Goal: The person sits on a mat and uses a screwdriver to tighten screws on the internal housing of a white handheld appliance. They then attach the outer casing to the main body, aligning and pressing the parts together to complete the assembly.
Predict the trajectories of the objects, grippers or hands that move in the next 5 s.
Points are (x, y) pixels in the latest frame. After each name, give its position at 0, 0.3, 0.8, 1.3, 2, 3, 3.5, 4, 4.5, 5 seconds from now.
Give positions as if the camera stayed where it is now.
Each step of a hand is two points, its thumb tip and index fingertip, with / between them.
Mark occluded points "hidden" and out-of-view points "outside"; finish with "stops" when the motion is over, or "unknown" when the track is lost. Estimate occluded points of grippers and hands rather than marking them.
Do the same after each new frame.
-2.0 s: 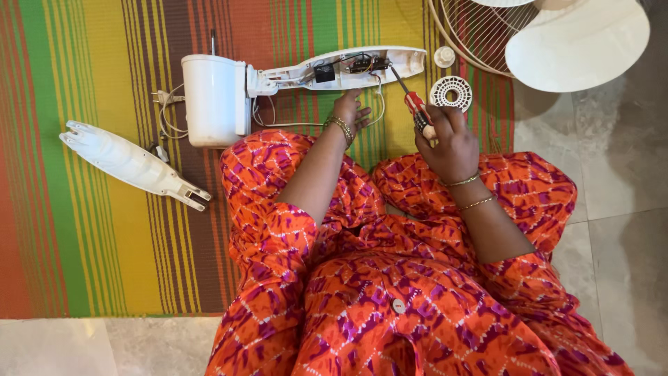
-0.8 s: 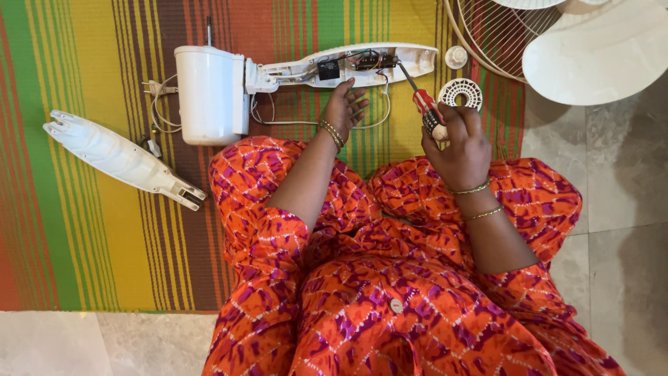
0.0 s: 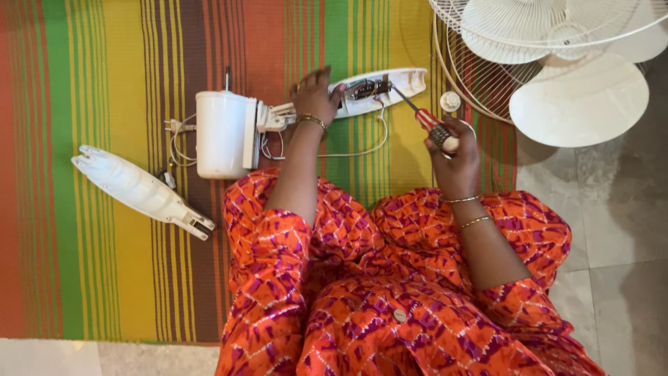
left hand: (344, 84)/(330, 64) (336, 86)/(331, 82) (336, 84)/(332, 81) (347, 77)/(340, 70) (350, 76)/(339, 70) (355, 73)/(340, 72) (356, 73)/(340, 72) (354, 75)/(338, 74) stops
right hand: (426, 139)/(446, 119) (427, 139)/(448, 124) (422, 157)/(419, 156) (433, 142)/(443, 131) (415, 141)/(428, 136) (417, 146)/(453, 123) (433, 133)/(438, 131) (419, 152)/(428, 137) (427, 146)/(425, 124) (419, 127)/(419, 127)

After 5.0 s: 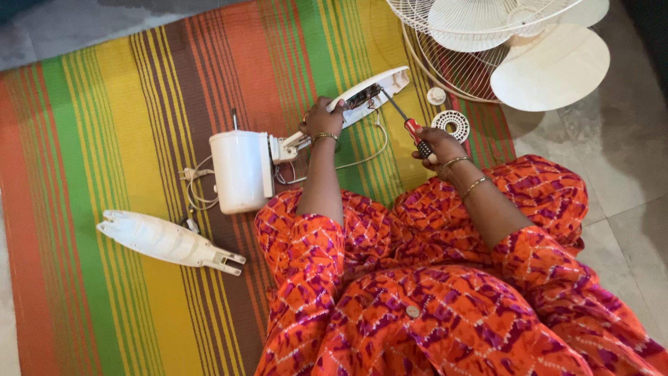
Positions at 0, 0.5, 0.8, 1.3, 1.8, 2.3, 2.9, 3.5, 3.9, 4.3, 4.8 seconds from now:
white fan motor and stand body: (296, 142) (296, 143) (296, 143) (297, 143) (297, 143) (298, 144) (298, 143) (297, 145) (296, 147) (297, 143) (312, 134)
left hand: (343, 100)/(331, 101) (342, 102)/(331, 102) (341, 102)/(330, 102) (342, 100)/(331, 102) (342, 99)/(330, 101) (343, 99)/(331, 102) (344, 101)/(329, 101) (341, 99)/(327, 97) (342, 101)/(331, 98) (346, 105)/(328, 89) (445, 143)/(441, 139)
right hand: (418, 129)/(418, 129) (419, 138)/(422, 126) (409, 154)/(417, 120) (418, 134)/(424, 123) (424, 139)/(431, 122) (430, 143)/(428, 129) (426, 150)/(429, 127) (420, 145)/(421, 127) (417, 121)/(411, 119) (423, 141)/(426, 120) (407, 158)/(409, 142)

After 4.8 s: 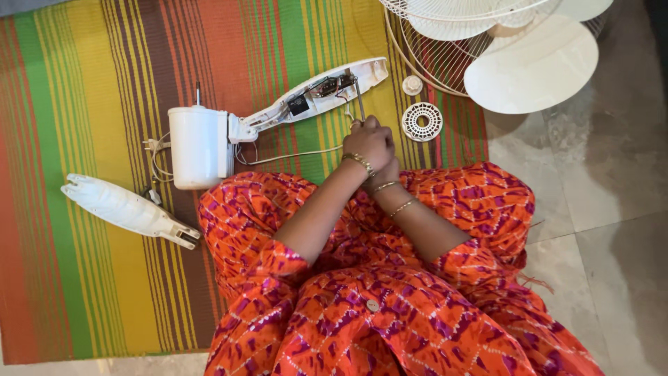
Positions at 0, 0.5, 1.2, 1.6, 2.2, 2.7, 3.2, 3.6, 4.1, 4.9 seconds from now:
red-handled screwdriver: (362, 113) (362, 111) (360, 117) (356, 125) (354, 125) (354, 124) (353, 125) (353, 126) (359, 117) (370, 115)
white fan motor and stand body: (267, 118) (267, 118) (255, 119) (255, 126) (252, 128) (253, 127) (251, 127) (252, 128) (251, 124) (255, 122)
left hand: (389, 147)/(387, 143) (391, 141)/(385, 131) (309, 101)/(292, 81) (333, 126)/(312, 73) (325, 124)/(308, 65) (321, 122)/(309, 66) (319, 122)/(308, 68) (310, 116)/(308, 68) (309, 109)/(306, 71) (319, 109)/(311, 70)
right hand: (358, 156)/(363, 141) (357, 155)/(358, 143) (358, 145)/(368, 127) (352, 149)/(364, 128) (350, 150)/(362, 128) (350, 150)/(361, 128) (350, 151)/(360, 128) (350, 152)/(360, 130) (369, 140)/(365, 125) (371, 131)/(388, 117)

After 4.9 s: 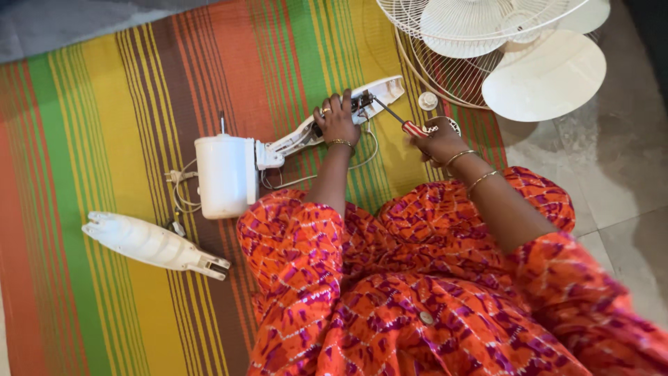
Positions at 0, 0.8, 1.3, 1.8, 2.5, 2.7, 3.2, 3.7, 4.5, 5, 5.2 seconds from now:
red-handled screwdriver: (408, 126) (397, 133) (393, 129) (404, 146) (416, 122) (415, 122) (419, 102) (418, 135) stops
white fan motor and stand body: (291, 143) (289, 144) (291, 145) (290, 141) (298, 132) (298, 132) (298, 132) (294, 136) (286, 120) (281, 102) (279, 88)
left hand: (354, 126)/(347, 90) (350, 124)/(345, 90) (349, 123)/(344, 88) (349, 124)/(347, 88) (252, 119)/(213, 106) (211, 152)/(164, 150) (236, 189)/(214, 192) (234, 199)/(220, 190) (216, 136)/(208, 173) (215, 137)/(208, 175) (206, 122)/(193, 150)
right hand: (414, 141)/(427, 127) (401, 139)/(401, 143) (401, 152)/(398, 130) (408, 164)/(413, 149) (406, 147)/(426, 121) (406, 148)/(423, 119) (399, 135)/(408, 105) (410, 114)/(414, 76) (394, 112)/(392, 68) (386, 120)/(391, 81) (382, 119)/(391, 81)

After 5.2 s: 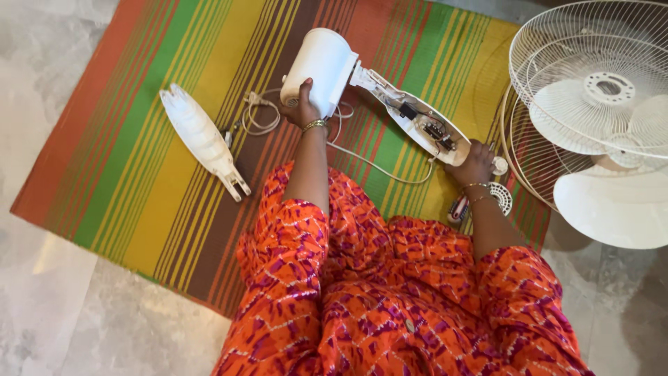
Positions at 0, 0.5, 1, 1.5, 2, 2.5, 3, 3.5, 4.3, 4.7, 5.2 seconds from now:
white plastic outer casing: (204, 139) (204, 139) (204, 139) (204, 139) (204, 139) (204, 139) (202, 137) (461, 172) (448, 115) (438, 113) (436, 114)
left hand: (310, 79)/(282, 95) (313, 72)/(285, 88) (391, 107)/(372, 91) (433, 136)/(426, 126) (436, 144)/(430, 132) (265, 120)/(221, 114) (232, 172)/(219, 167) (380, 175)/(395, 158) (373, 92)/(373, 88) (369, 92)/(362, 80) (368, 86)/(357, 88)
right hand: (445, 168)/(473, 142) (444, 165)/(474, 138) (441, 162)/(445, 131) (403, 170)/(419, 138) (405, 172)/(422, 141) (425, 158)/(422, 149) (418, 178)/(423, 150) (575, 180)/(565, 148) (534, 138)/(513, 143) (520, 139)/(495, 148) (520, 137)/(495, 150)

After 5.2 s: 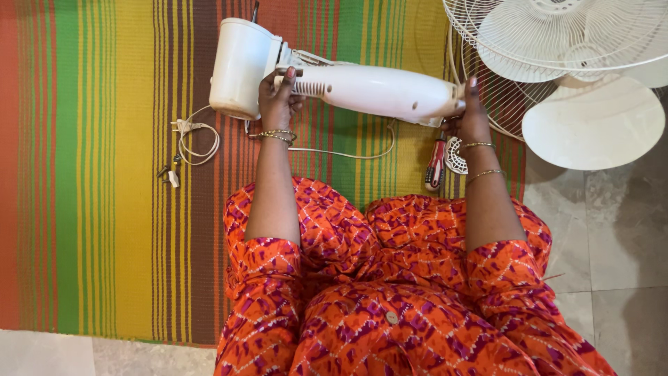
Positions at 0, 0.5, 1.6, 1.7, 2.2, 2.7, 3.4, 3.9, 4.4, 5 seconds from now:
white plastic outer casing: (374, 91) (369, 91) (365, 90) (370, 92) (377, 104) (372, 100) (371, 98) (368, 100) (368, 97) (365, 95)
left hand: (292, 72)/(283, 73) (278, 70)/(274, 76) (281, 80)/(266, 73) (289, 85)/(275, 74) (310, 97)/(294, 82) (303, 91)/(300, 78) (300, 77)/(298, 76) (299, 77)/(293, 73) (298, 77)/(294, 72) (277, 69)/(292, 62)
right hand: (475, 80)/(453, 98) (474, 81)/(447, 101) (457, 94)/(446, 102) (463, 89)/(451, 100) (433, 117)/(449, 107) (428, 122)/(441, 107) (427, 118)/(441, 109) (424, 127)/(437, 116) (424, 126)/(436, 117) (423, 119)/(440, 108)

